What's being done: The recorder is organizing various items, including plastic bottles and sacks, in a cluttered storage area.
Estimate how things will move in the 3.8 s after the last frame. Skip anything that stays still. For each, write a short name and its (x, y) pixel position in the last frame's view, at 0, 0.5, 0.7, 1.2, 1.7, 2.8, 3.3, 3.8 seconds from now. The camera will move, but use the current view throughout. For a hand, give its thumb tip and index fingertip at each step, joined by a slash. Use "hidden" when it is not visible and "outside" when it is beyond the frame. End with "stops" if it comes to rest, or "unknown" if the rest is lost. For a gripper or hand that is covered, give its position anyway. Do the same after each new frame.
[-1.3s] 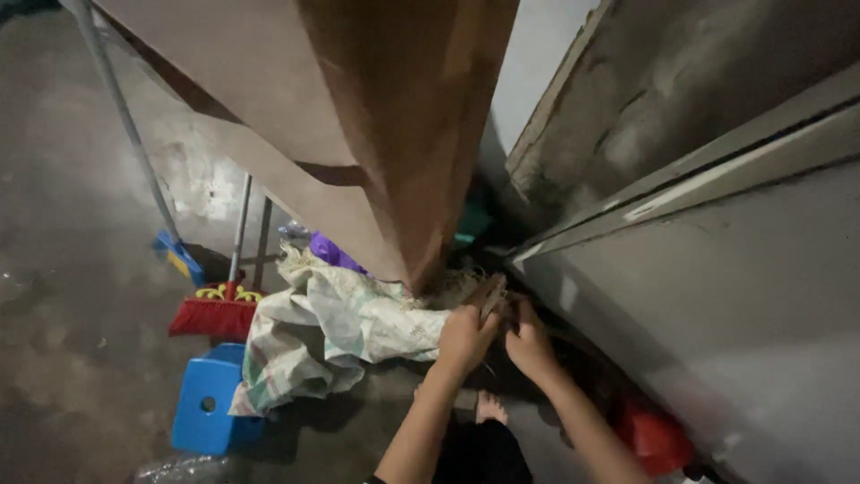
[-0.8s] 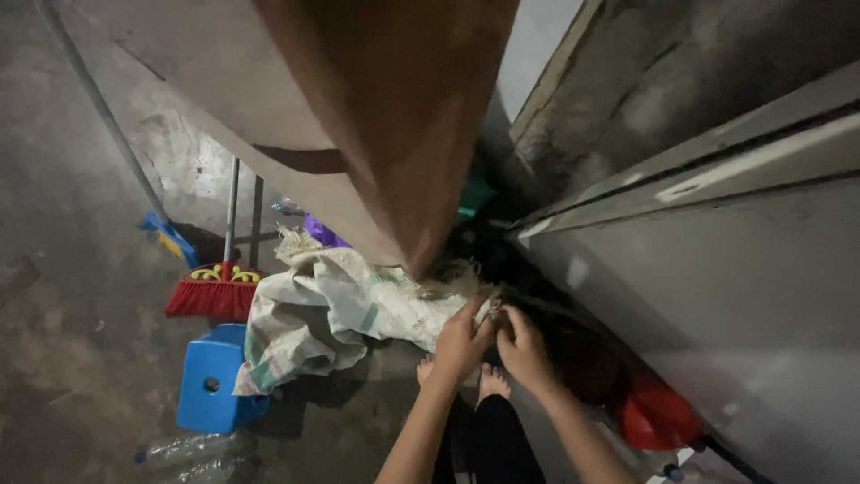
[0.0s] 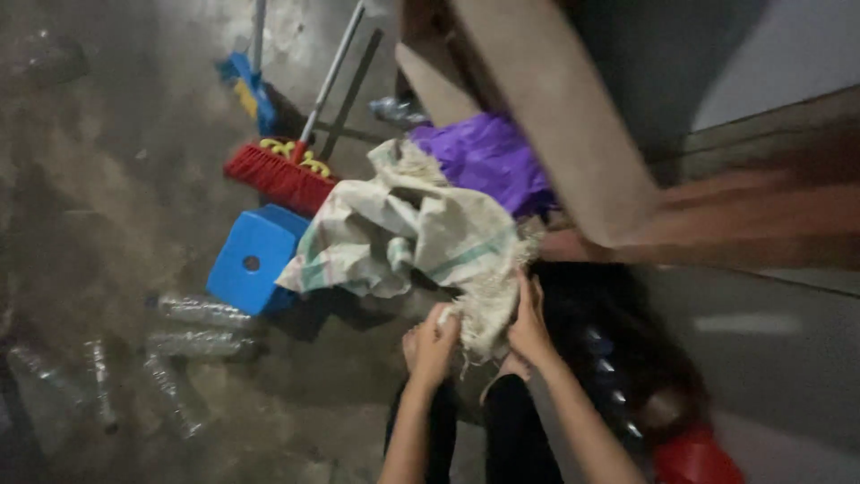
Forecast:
white woven sack with stripes: (417, 239) (349, 233) (356, 227) (391, 225) (396, 242) (317, 297) (321, 297) (319, 307)
green woven sack: (679, 212) (679, 212) (679, 212) (679, 212) hidden (371, 270) (415, 314) (422, 357)
left hand: (458, 318)/(454, 312) (377, 298)/(362, 259) (391, 303)/(380, 264) (465, 303)/(467, 269) (465, 284)/(464, 256) (376, 348)/(370, 348) (391, 379)/(398, 365) (360, 389)/(381, 379)
right hand: (506, 309)/(515, 270) (360, 347)/(356, 321) (390, 343)/(382, 317) (481, 295)/(483, 276) (489, 222)/(501, 221) (400, 340)/(399, 337) (496, 312)/(526, 294) (499, 347)/(476, 362)

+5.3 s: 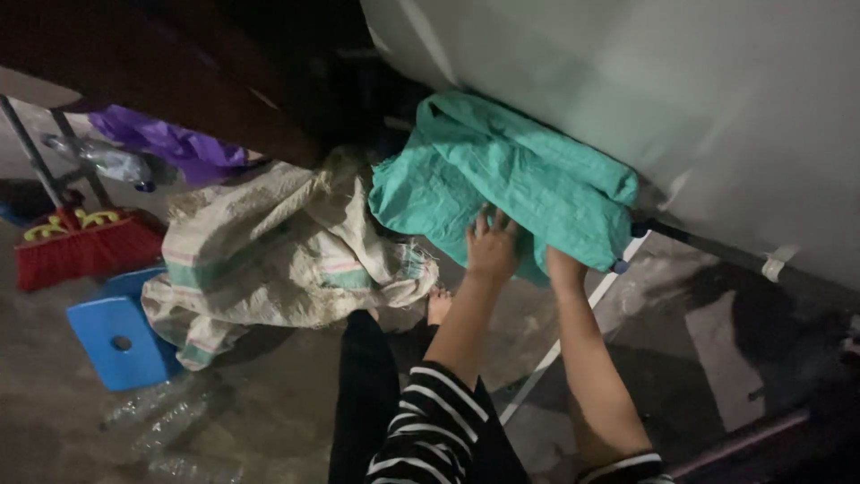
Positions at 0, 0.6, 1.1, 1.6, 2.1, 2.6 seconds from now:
green woven sack: (508, 186) (455, 254) (505, 165) (479, 151) (462, 163) (462, 163)
left hand: (521, 247)/(520, 209) (406, 292)/(419, 272) (453, 195)/(404, 185) (482, 187)/(476, 154) (434, 241)/(427, 199) (325, 125)/(301, 63)
right hand: (553, 222)/(564, 207) (530, 294)/(538, 272) (557, 257)/(577, 241) (542, 217)/(584, 196) (461, 294)/(483, 281) (330, 121)/(354, 79)

